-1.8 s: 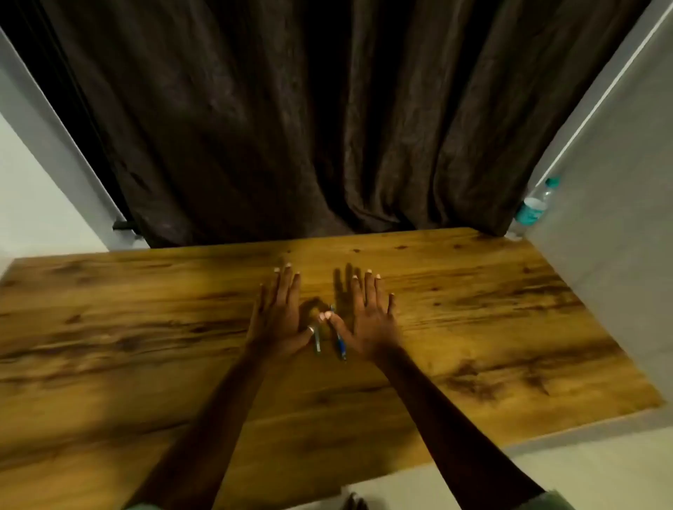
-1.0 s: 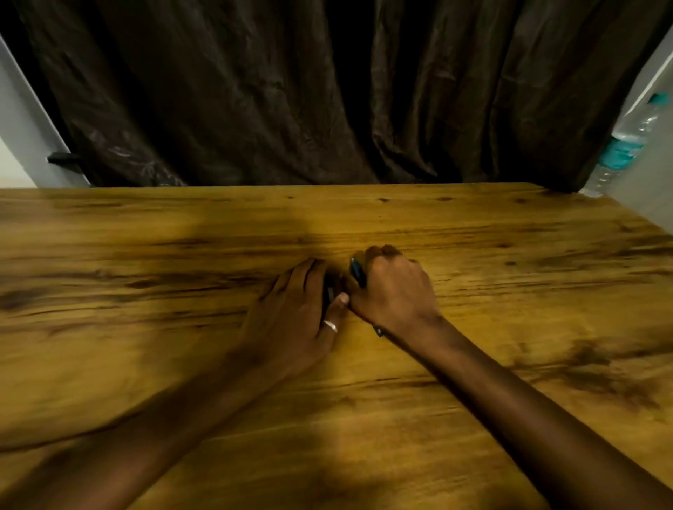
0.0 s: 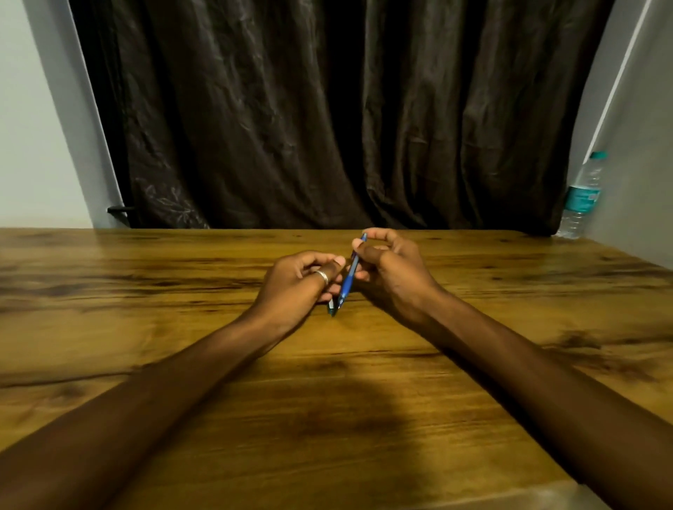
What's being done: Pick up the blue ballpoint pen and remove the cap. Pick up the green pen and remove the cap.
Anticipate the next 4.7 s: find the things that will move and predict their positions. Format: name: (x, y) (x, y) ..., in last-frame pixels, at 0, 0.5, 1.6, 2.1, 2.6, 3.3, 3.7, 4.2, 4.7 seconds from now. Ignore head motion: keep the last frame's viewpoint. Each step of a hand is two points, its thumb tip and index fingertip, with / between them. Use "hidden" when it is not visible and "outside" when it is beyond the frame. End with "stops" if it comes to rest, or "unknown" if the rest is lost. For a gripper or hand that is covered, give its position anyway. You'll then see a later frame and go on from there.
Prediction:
blue mechanical pencil: (349, 277) (327, 291) (311, 282) (313, 284) (317, 286) (322, 272) (320, 266) (311, 250) (295, 243)
small translucent pencil end cap: (364, 239) (350, 251) hidden hidden hidden (354, 282) (354, 282) hidden hidden
tiny white eraser plug: hidden hidden (335, 238) (339, 242) (350, 247) hidden hidden (357, 296) (357, 296)
left hand: (338, 261)/(343, 259) (338, 274)/(345, 270) (323, 262)/(328, 263) (326, 265)/(330, 264) (331, 270)/(335, 267) (326, 268)/(330, 264) (322, 265)/(326, 261) (310, 251)/(312, 245) (296, 242)/(299, 239)
right hand: (354, 244)/(361, 236) (351, 245)/(349, 247) (354, 270)/(351, 260) (352, 285)/(355, 267) (353, 248)/(349, 251) (364, 267)/(357, 268) (360, 293)/(359, 299) (355, 266)/(355, 272) (323, 308)/(323, 263)

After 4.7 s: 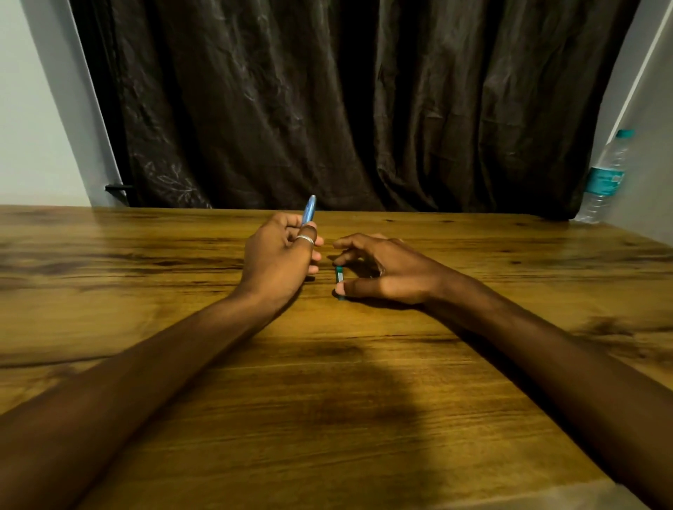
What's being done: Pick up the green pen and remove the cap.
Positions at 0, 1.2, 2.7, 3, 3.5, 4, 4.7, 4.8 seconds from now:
blue mechanical pencil: (307, 219) (316, 240) (290, 235) (294, 235) (307, 238) (279, 211) stops
green lead refill tube: (340, 282) (337, 242) (311, 241) (315, 241) (329, 245) (312, 224) stops
small green tube cap: (339, 269) (348, 229) (334, 273) stops
left hand: (307, 219)/(309, 216) (335, 248)/(339, 244) (310, 233)/(309, 233) (316, 235)/(316, 238) (329, 241)/(332, 244) (321, 223)/(309, 213) (319, 219)/(307, 206) (317, 219)/(306, 206)
right hand: (335, 290)/(334, 243) (353, 231)/(347, 222) (336, 272)/(328, 252) (350, 244)/(341, 232) (346, 241)/(340, 231) (340, 245)/(337, 234) stops

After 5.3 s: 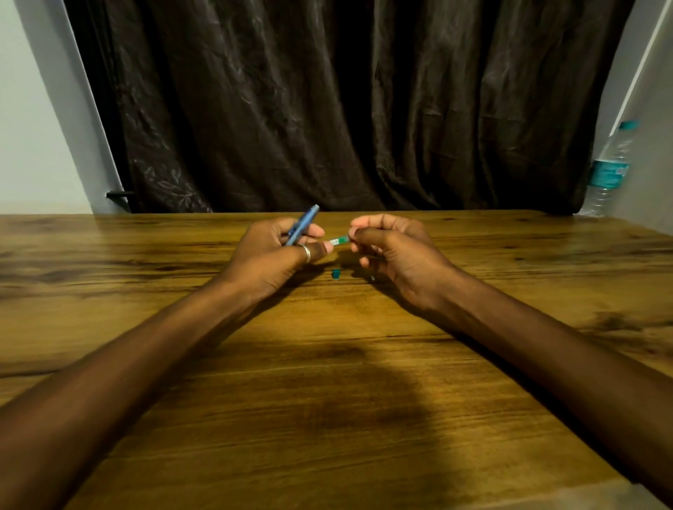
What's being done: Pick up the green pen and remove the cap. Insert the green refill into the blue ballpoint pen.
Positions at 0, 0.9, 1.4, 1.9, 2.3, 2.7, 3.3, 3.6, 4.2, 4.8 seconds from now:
blue mechanical pencil: (300, 229) (314, 263) (313, 264) (315, 257) (310, 254) (296, 276) (295, 280) stops
green lead refill tube: (331, 243) (329, 279) (330, 284) (323, 283) stops
thin pencil lead: hidden (366, 233) (360, 239) (360, 233) (359, 232) (357, 226) (351, 227) (352, 226) (350, 233) hidden
left hand: (330, 249)/(325, 235) (335, 274)/(327, 276) (339, 281)/(331, 279) (329, 240)/(341, 237) (324, 240)/(340, 226) (324, 244)/(340, 238) (328, 245)/(344, 239) (328, 243)/(343, 236) (329, 242)/(343, 237) (329, 243)/(338, 239)
right hand: (351, 234)/(349, 226) (387, 222)/(385, 211) (381, 226)/(379, 216) (380, 220)/(380, 210) (379, 218)/(377, 207) (376, 212)/(376, 200) (370, 214)/(371, 202) (371, 213)/(373, 200) (361, 222)/(363, 211) (342, 239)/(341, 228)

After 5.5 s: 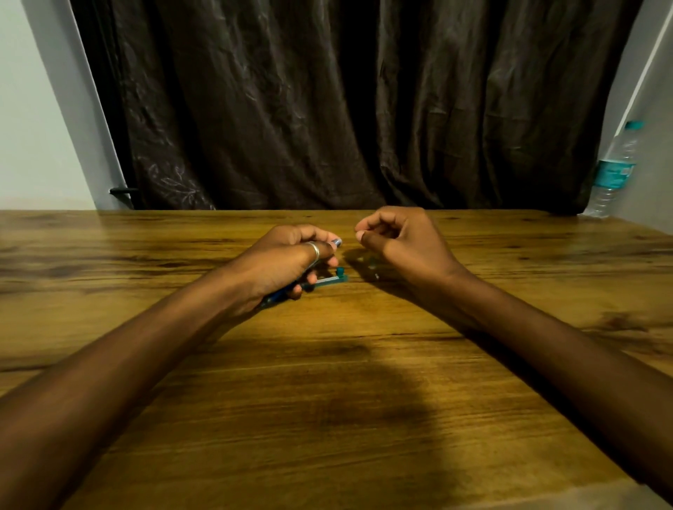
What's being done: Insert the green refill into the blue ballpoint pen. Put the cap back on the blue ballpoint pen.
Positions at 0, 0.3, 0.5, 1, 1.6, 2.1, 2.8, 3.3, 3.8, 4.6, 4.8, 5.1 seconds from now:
blue mechanical pencil: (300, 279) (310, 256) (308, 262) (307, 262) (295, 242) (299, 237) (300, 236) (306, 250) (307, 253) (313, 249) (318, 243) (323, 238)
green lead refill tube: (327, 281) (327, 281) (329, 280) (327, 280) (320, 251) (329, 246) (330, 244) (328, 258) (334, 273) (326, 274) stops
small green tube cap: (340, 271) (340, 271) (340, 271) (340, 271) (343, 252) (347, 235) (343, 239) (343, 255) (343, 273) stops
tiny white eraser plug: (376, 276) (376, 276) (376, 276) (376, 276) (376, 276) (376, 276) (376, 276) (376, 276) (376, 276) (378, 278) (373, 268) (363, 251)
left hand: (331, 246)/(341, 241) (337, 262)/(332, 267) (330, 270)/(320, 282) (325, 271)/(321, 274) (317, 248)/(314, 252) (321, 249)/(328, 250) (325, 243)/(329, 243) (329, 257)/(326, 261) (334, 265)/(324, 265) (337, 250)/(335, 243) (333, 242)/(338, 252) (322, 235)/(341, 245)
right hand: (360, 235)/(355, 234) (355, 250)/(345, 245) (350, 255)/(342, 252) (350, 256)/(339, 253) (351, 243)/(343, 240) (354, 237)/(345, 231) (349, 239)/(343, 232) (376, 217)/(369, 210) (374, 235)/(366, 232) (379, 272)/(377, 277) (371, 248)/(367, 248) (347, 228)/(342, 222)

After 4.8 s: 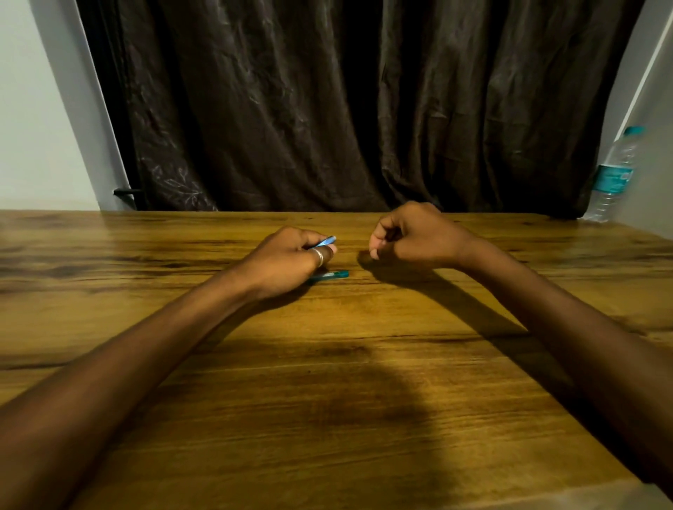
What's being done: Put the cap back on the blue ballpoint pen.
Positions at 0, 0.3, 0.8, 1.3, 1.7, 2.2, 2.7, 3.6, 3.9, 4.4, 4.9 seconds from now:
blue mechanical pencil: (320, 245) (325, 240) (315, 255) (310, 260) (311, 261) (312, 260) (316, 256) (305, 269) (311, 266) stops
tiny white eraser plug: (374, 270) (365, 253) (350, 226) (348, 224) (347, 225) (349, 228) (349, 231) (348, 234) (350, 235) hidden hidden
left hand: (335, 245)/(339, 254) (324, 238)/(343, 247) (332, 234)/(340, 230) (330, 233)/(338, 228) (333, 236)/(340, 228) (333, 237)/(340, 231) (331, 240)/(338, 234) (333, 242)/(336, 237) (334, 242)/(339, 238) (334, 246)/(340, 241) (333, 241)/(339, 236)
right hand: (372, 251)/(368, 251) (348, 230)/(344, 225) (357, 227)/(355, 213) (352, 227)/(351, 213) (351, 227)/(351, 213) (351, 230)/(351, 206) (352, 233)/(350, 212) (363, 240)/(359, 233) (358, 236)/(353, 228) (353, 241)/(349, 233) (349, 237)/(344, 228)

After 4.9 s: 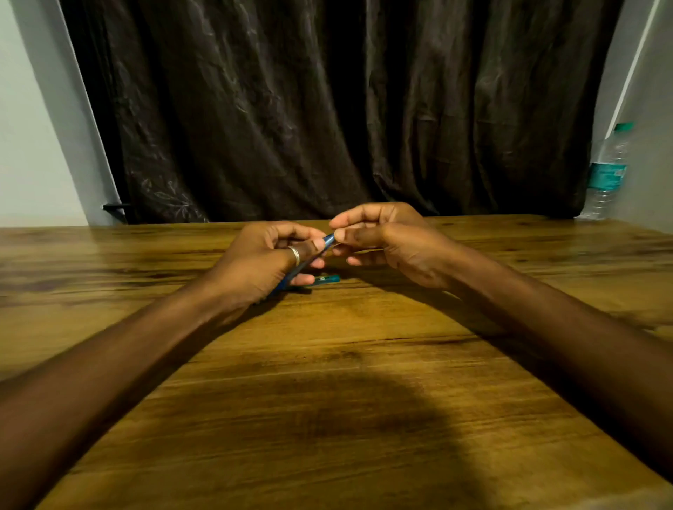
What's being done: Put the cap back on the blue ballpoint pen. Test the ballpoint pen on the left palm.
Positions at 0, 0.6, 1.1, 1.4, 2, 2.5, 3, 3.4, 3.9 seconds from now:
blue mechanical pencil: (300, 268) (344, 244) (359, 248) (371, 247) (374, 247) (376, 245) (377, 241) stops
small translucent pencil end cap: (335, 236) (364, 194) (375, 191) (385, 191) (389, 190) (391, 191) (395, 187) stops
left hand: (321, 243)/(328, 237) (338, 268)/(344, 260) (340, 224)/(360, 274) (327, 205)/(372, 284) (323, 198)/(378, 283) (333, 203)/(380, 285) (335, 205)/(381, 283) stops
right hand: (338, 238)/(333, 229) (357, 200)/(347, 200) (377, 184)/(360, 201) (383, 184)/(367, 203) (386, 184)/(368, 198) (389, 183)/(373, 194) (393, 180)/(375, 190) stops

